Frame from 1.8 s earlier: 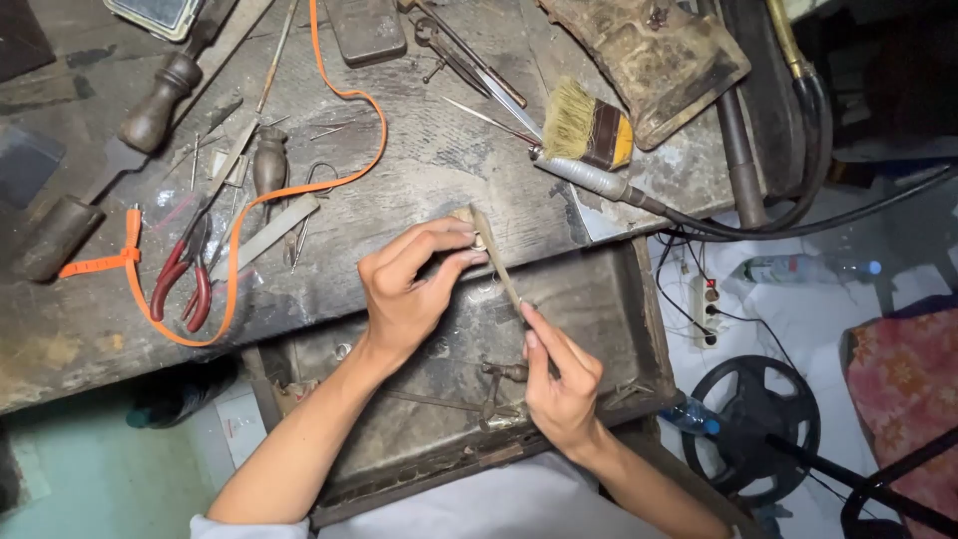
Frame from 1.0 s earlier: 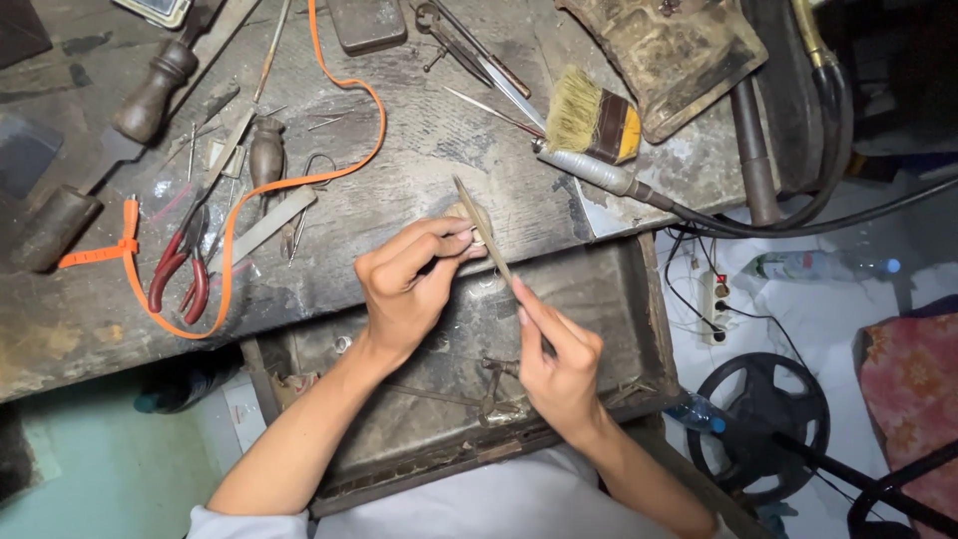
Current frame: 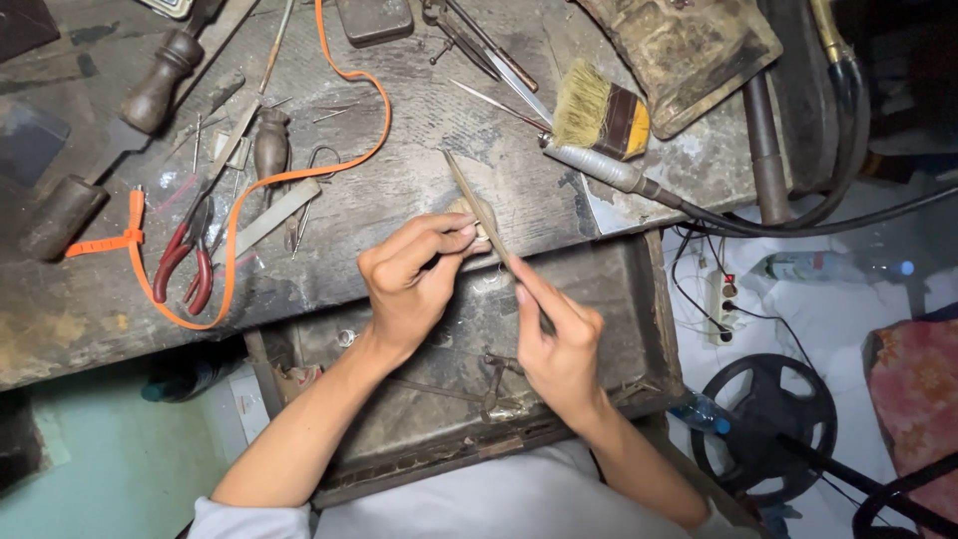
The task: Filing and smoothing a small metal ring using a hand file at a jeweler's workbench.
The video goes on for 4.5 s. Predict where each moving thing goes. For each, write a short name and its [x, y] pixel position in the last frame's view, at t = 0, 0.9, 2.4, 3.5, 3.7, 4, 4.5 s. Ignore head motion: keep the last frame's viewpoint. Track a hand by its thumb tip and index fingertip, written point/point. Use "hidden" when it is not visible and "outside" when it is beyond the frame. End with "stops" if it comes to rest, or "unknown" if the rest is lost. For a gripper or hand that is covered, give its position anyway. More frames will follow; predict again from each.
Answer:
metal hand file with dark handle: [494, 240] [502, 257] [486, 222] [509, 267] [494, 232] [511, 274] [510, 269]
right hand: [525, 292]/[509, 265] [533, 310]/[517, 285] [520, 274]/[504, 244] [539, 319]/[523, 293] [531, 286]/[512, 262] [540, 323]/[523, 296] [536, 324]/[534, 289]

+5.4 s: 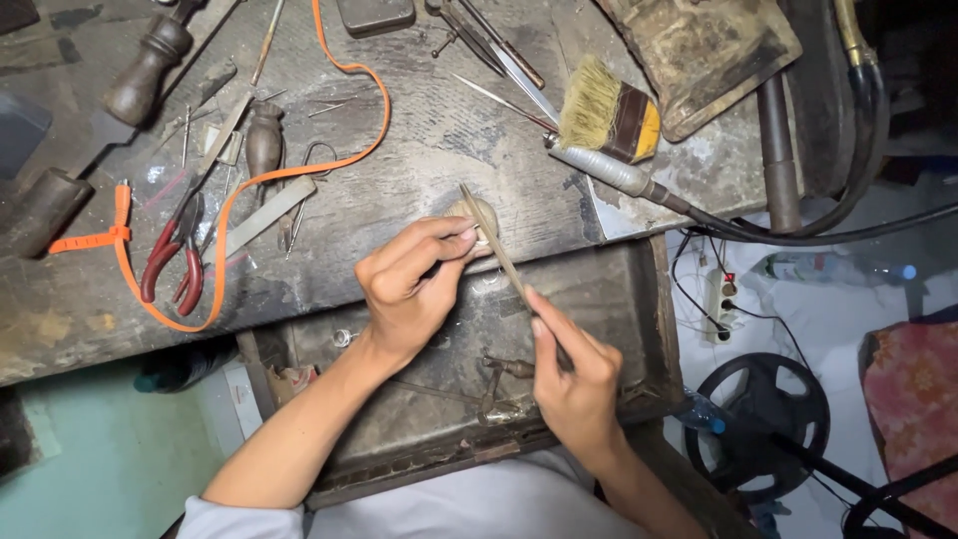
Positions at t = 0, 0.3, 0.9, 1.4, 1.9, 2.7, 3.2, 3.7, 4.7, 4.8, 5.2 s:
metal hand file with dark handle: [510, 269] [499, 256] [511, 278] [505, 262] [500, 247] [513, 279] [512, 274] [507, 259] [489, 220] [491, 229] [481, 213]
right hand: [540, 326]/[524, 298] [531, 315]/[524, 280] [535, 334]/[534, 300] [534, 316]/[527, 282] [533, 302]/[517, 275] [539, 332]/[535, 301] [540, 327]/[535, 293] [537, 313]/[530, 281] [522, 278]/[506, 247] [527, 288]/[509, 258] [514, 266]/[497, 236]

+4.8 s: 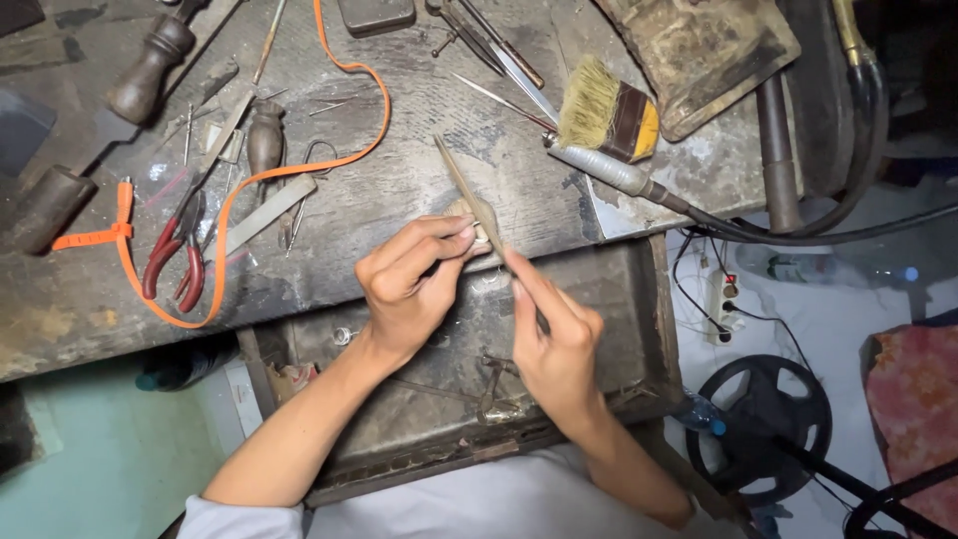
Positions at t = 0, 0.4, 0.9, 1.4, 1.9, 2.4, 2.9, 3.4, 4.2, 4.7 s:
metal hand file with dark handle: [489, 228] [479, 212] [478, 199] [540, 275] [541, 285] [534, 283] [515, 265] [516, 256] [512, 260] [518, 266]
small silver ring: [479, 234] [479, 233] [480, 231] [491, 228] [497, 220] [492, 223] stops
left hand: [475, 232]/[472, 247] [472, 235]/[470, 250] [476, 236]/[472, 241] [479, 235]/[480, 171] [483, 230]/[498, 203] [485, 235]/[504, 215] stops
right hand: [525, 287]/[507, 256] [512, 265]/[495, 235] [518, 256]/[509, 216] [559, 324]/[564, 291] [560, 320]/[557, 292] [556, 324]/[554, 296] [544, 313]/[539, 281] [548, 306]/[533, 283] [538, 304]/[522, 279] [544, 309]/[530, 284]

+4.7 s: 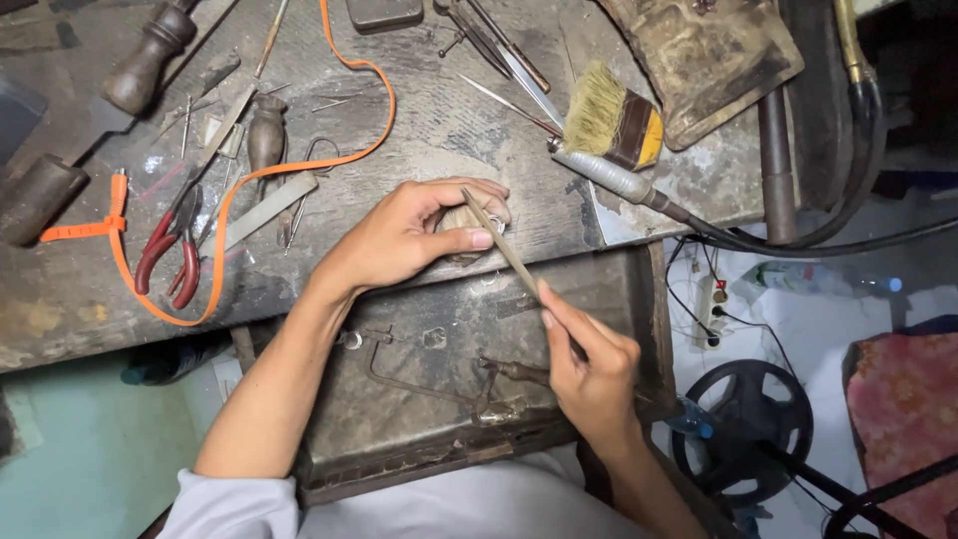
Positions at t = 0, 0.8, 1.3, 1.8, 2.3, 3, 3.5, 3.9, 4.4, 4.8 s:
metal hand file with dark handle: [522, 271] [493, 214] [496, 220] [500, 229] [502, 232] [532, 275] [529, 272] [531, 278] [531, 279] [521, 266]
right hand: [547, 314]/[535, 290] [524, 261]/[508, 236] [526, 266]/[513, 241] [531, 272]/[516, 248] [534, 280]/[519, 257] [557, 313]/[546, 289] [557, 312]/[546, 287] [553, 321]/[555, 289] [551, 322]/[543, 298] [548, 315]/[540, 291]

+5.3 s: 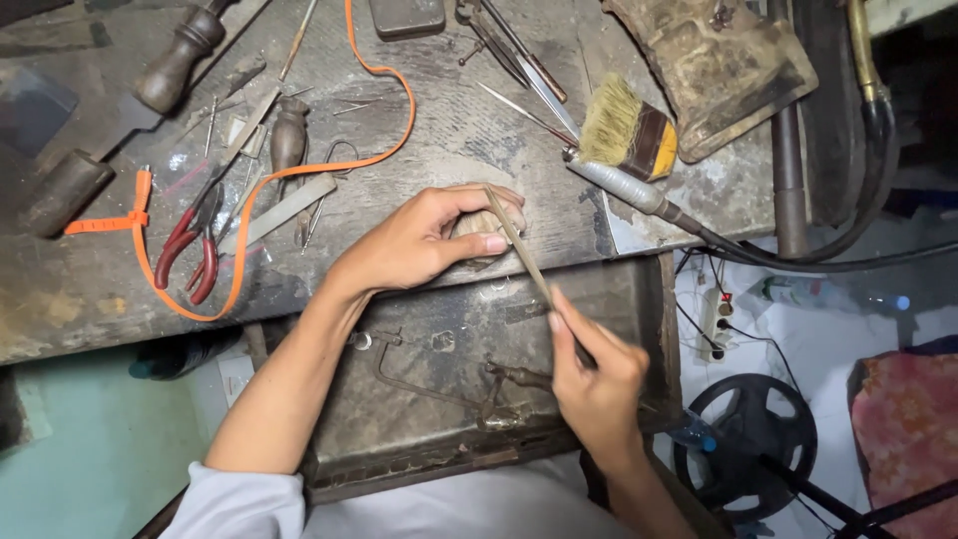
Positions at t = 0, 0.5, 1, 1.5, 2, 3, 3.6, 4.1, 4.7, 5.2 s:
metal hand file with dark handle: [534, 273] [539, 282] [543, 290] [544, 293] [546, 289] [547, 287] [523, 244] [524, 247] [512, 225] [515, 227]
right hand: [552, 322]/[558, 290] [556, 332]/[561, 299] [559, 337]/[563, 306] [561, 339]/[556, 312] [561, 334]/[558, 309] [561, 338]/[566, 303] [548, 296]/[539, 270] [547, 301]/[539, 273] [539, 277]/[528, 248] [540, 281]/[537, 247]

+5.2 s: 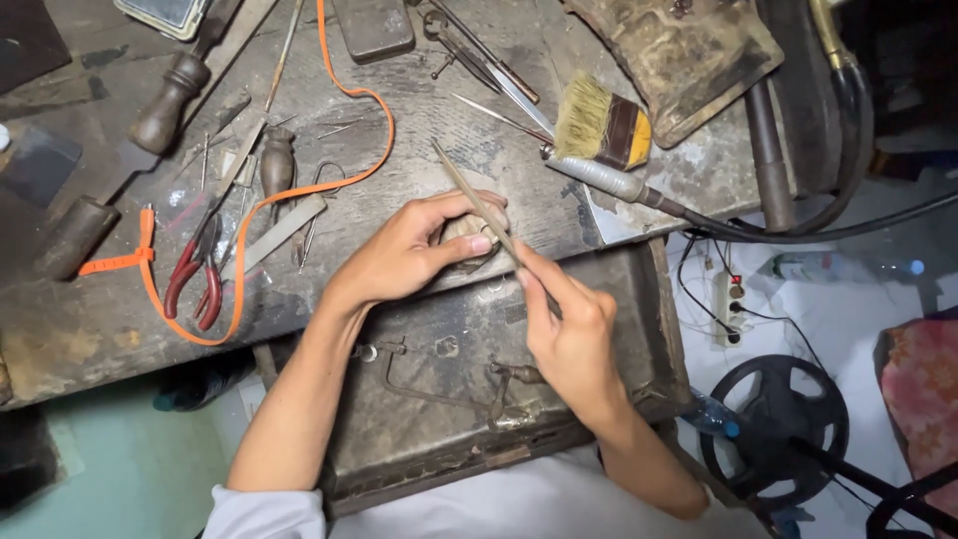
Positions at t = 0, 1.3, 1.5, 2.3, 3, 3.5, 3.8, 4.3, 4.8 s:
metal hand file with dark handle: [495, 226] [522, 265] [508, 244] [499, 225] [515, 262] [523, 228] [564, 261] [545, 279] [534, 283]
right hand: [526, 276]/[519, 243] [542, 308]/[531, 281] [537, 296]/[524, 270] [527, 271]/[522, 239] [544, 314]/[532, 286] [552, 275]/[549, 235] [586, 317]/[586, 285] [566, 331]/[572, 302] [562, 326]/[554, 299]

